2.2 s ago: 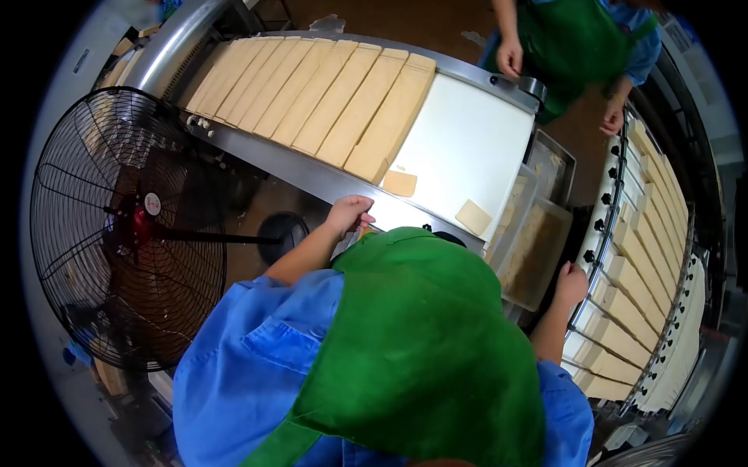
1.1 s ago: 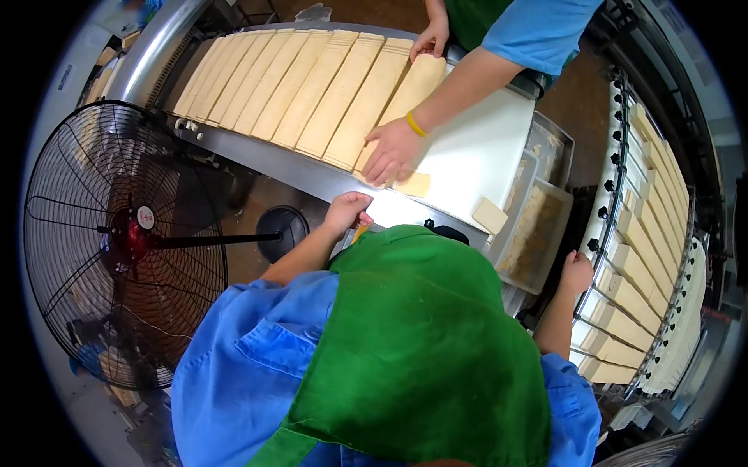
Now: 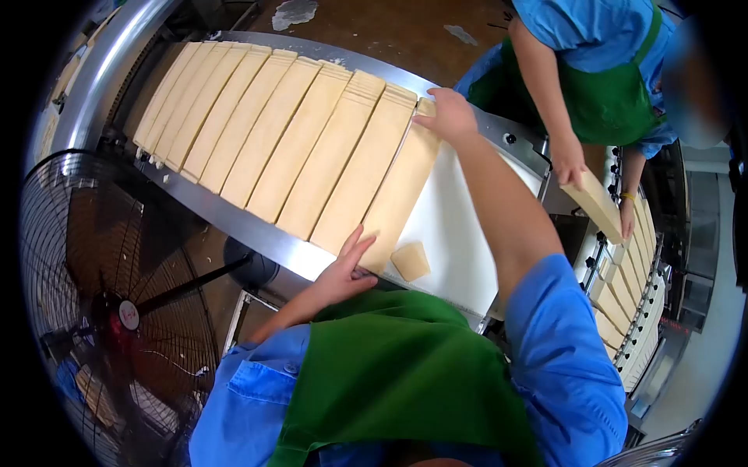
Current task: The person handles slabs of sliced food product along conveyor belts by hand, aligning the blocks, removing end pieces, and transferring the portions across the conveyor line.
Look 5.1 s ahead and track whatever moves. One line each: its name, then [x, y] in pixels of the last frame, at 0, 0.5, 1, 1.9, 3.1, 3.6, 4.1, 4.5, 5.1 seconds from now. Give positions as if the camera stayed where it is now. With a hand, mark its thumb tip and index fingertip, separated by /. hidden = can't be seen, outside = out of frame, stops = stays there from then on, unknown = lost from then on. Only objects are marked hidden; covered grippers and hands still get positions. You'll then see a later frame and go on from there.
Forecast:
long pale dough slab: [400, 193] [453, 218] [493, 265] [539, 415] [550, 415] [555, 413] [562, 415] [561, 409] [555, 404]
left hand: [372, 281]/[373, 237] [405, 286]/[417, 254] [432, 260]/[450, 222] [525, 429]/[542, 416] [536, 357]/[550, 330] [471, 328]/[477, 309] [464, 319]/[470, 303] [459, 318]/[463, 302] [435, 316]/[444, 295]
right hand: [419, 115]/[426, 93] [480, 169]/[503, 163] [499, 297]/[529, 267] [557, 396]/[555, 398] [520, 408]/[529, 399] [519, 411]/[529, 401] [526, 409]/[531, 403] [526, 406]/[531, 398] [524, 396]/[540, 391]

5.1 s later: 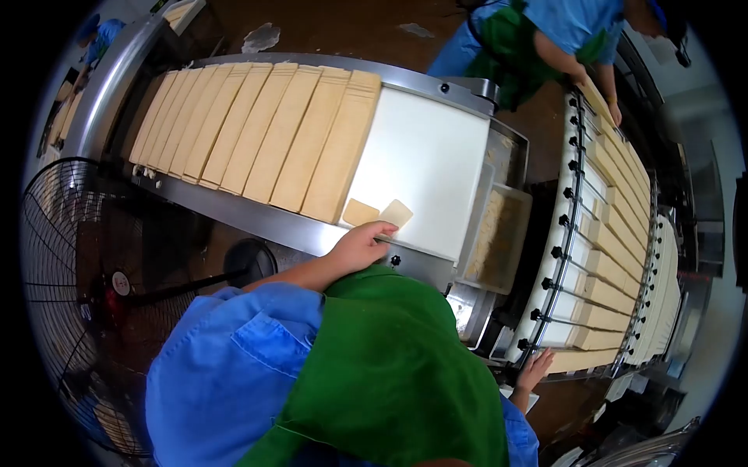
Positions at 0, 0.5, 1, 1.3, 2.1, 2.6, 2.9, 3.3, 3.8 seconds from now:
long pale dough slab: [345, 146] [333, 135] [337, 135] [405, 148] [561, 318] [570, 351] [573, 350] [578, 354] [590, 356]
small square dough end piece: hidden hidden hidden hidden hidden hidden hidden [552, 348] [540, 301]
left hand: [386, 249]/[394, 229] [318, 232]/[324, 188] [319, 229]/[334, 189] [352, 216]/[371, 184] [490, 292]/[520, 273] [535, 361]/[558, 346] [540, 352]/[561, 340] [545, 355]/[563, 341] [534, 305]/[550, 273]
right hand: [532, 355]/[550, 346] [453, 173]/[464, 141] [353, 96]/[368, 78] [437, 116]/[459, 108] [577, 331]/[582, 325] [584, 326]/[582, 332] [586, 326]/[586, 333] [587, 331]/[594, 332] [549, 345]/[568, 332]

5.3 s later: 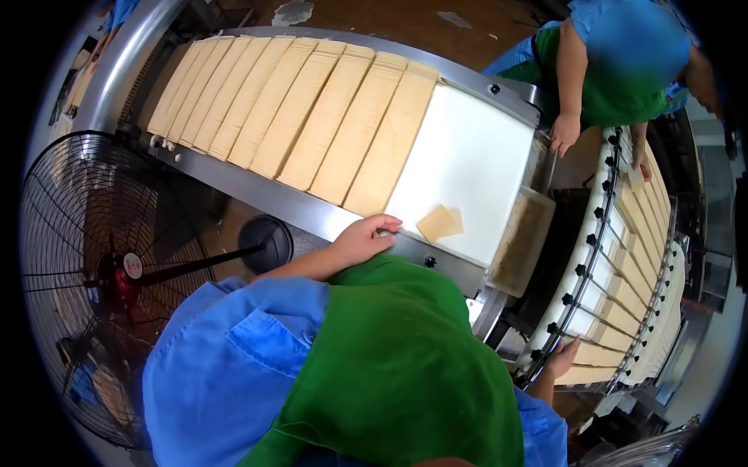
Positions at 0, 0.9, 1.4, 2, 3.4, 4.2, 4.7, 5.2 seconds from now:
long pale dough slab: [392, 140] [393, 136] [464, 186] [579, 307] [608, 342] [605, 336] stops
long pale dough slab: [326, 118] [326, 118] [326, 118] [326, 118] [326, 118] [326, 118] [397, 138] [409, 148]
left hand: [392, 242]/[399, 226] [361, 222]/[374, 184] [394, 218]/[407, 172] [527, 281]/[555, 263] [544, 281]/[549, 253] [383, 235]/[380, 202] [362, 213]/[358, 175] [376, 213]/[382, 176]
right hand: [561, 342]/[576, 335] [400, 84]/[418, 71] [514, 167]/[528, 172] [594, 319]/[603, 310] [574, 320]/[580, 309] [574, 314]/[587, 305] [468, 137]/[475, 107] [431, 92]/[448, 79]

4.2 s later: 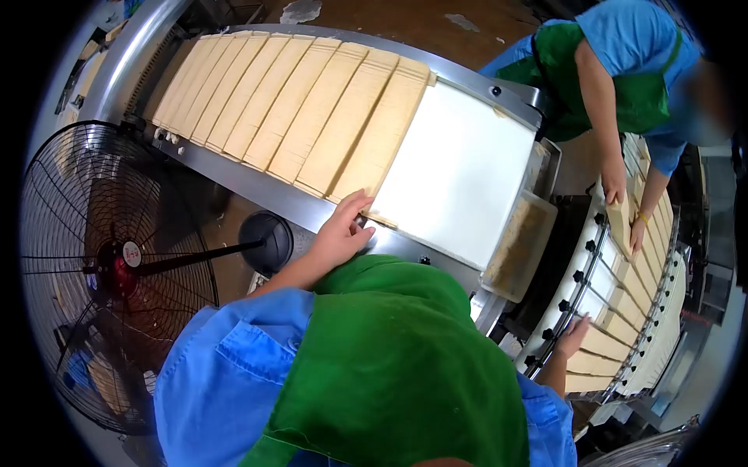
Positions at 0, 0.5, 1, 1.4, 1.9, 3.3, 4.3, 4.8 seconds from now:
long pale dough slab: [382, 134] [381, 122] [400, 134] [464, 177] [549, 272] [610, 324] [608, 317] [608, 317]
long pale dough slab: [317, 113] [317, 113] [317, 113] [317, 113] [317, 113] [317, 113] [376, 125] [369, 128]
left hand: [372, 232]/[371, 199] [352, 209]/[350, 171] [366, 209]/[374, 173] [393, 204]/[411, 164] [486, 245]/[503, 218] [550, 277]/[560, 244] [348, 205]/[339, 169] [349, 210]/[350, 171]
right hand: [569, 320]/[584, 312] [462, 136]/[470, 106] [427, 91]/[445, 78] [513, 174]/[532, 170] [547, 293]/[587, 275] [583, 298]/[589, 288] [534, 216]/[545, 199] [378, 76]/[395, 59]

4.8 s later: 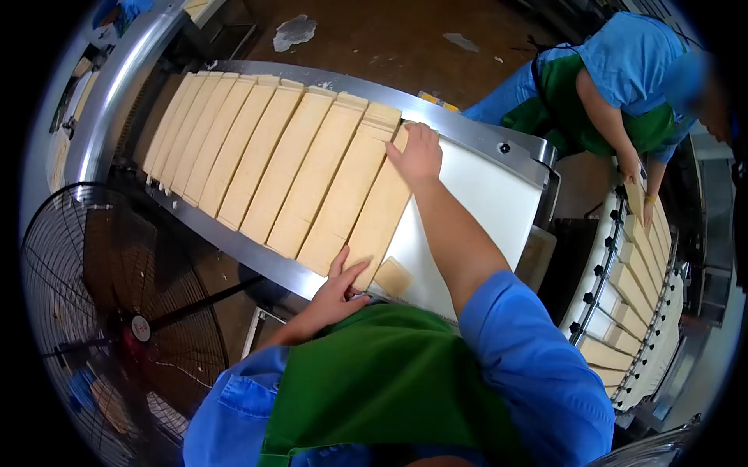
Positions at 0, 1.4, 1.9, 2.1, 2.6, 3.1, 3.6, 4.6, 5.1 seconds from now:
long pale dough slab: [383, 210] [600, 325] [611, 337] stops
long pale dough slab: [348, 189] [348, 189] [348, 189] [348, 189] [348, 189] [393, 218] [443, 249] [600, 284] [603, 288]
left hand: [367, 299]/[366, 259] [590, 335]/[616, 313] [594, 322]/[610, 316] [591, 322]/[606, 301] [410, 319]/[397, 279] [373, 305]/[367, 264] [399, 305]/[409, 263] [601, 312]/[624, 287] [607, 304]/[623, 285]
right hand: [391, 145]/[408, 125] [621, 322]/[614, 328] [613, 320]/[620, 312] [595, 324]/[610, 313] [539, 307]/[560, 287] [400, 151]/[417, 126] [499, 213]/[529, 205] [635, 300]/[624, 303] [627, 301]/[630, 295]

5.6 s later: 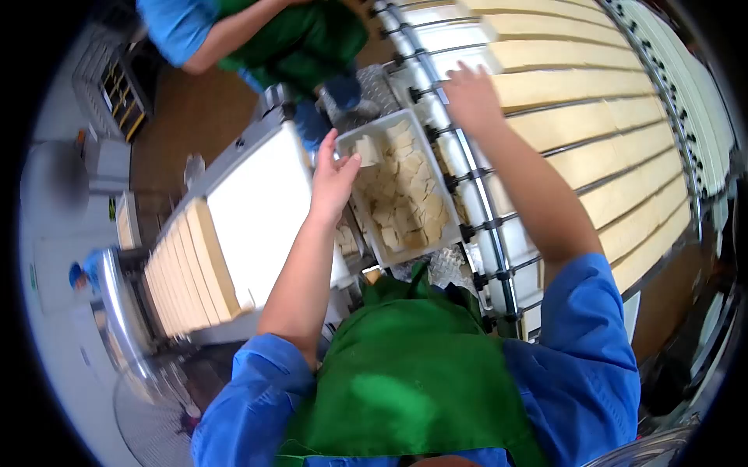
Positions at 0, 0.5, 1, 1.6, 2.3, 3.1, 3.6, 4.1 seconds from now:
long pale dough slab: [214, 259] [214, 259] [232, 257] [264, 231] [390, 264] [523, 295] [521, 317] [542, 308]
left hand: [356, 155]/[333, 133] [238, 309]/[217, 299] [231, 316]/[217, 299] [237, 297]/[227, 271] [326, 280]/[312, 249] [458, 335]/[487, 302] [479, 396]/[516, 369] [502, 385]/[534, 355]
right hand: [454, 99]/[446, 87] [399, 98]/[408, 68] [191, 230]/[186, 211] [242, 189]/[253, 167] [429, 332]/[465, 294] [585, 328]/[613, 311] [590, 285]/[595, 287] [602, 280]/[609, 282]

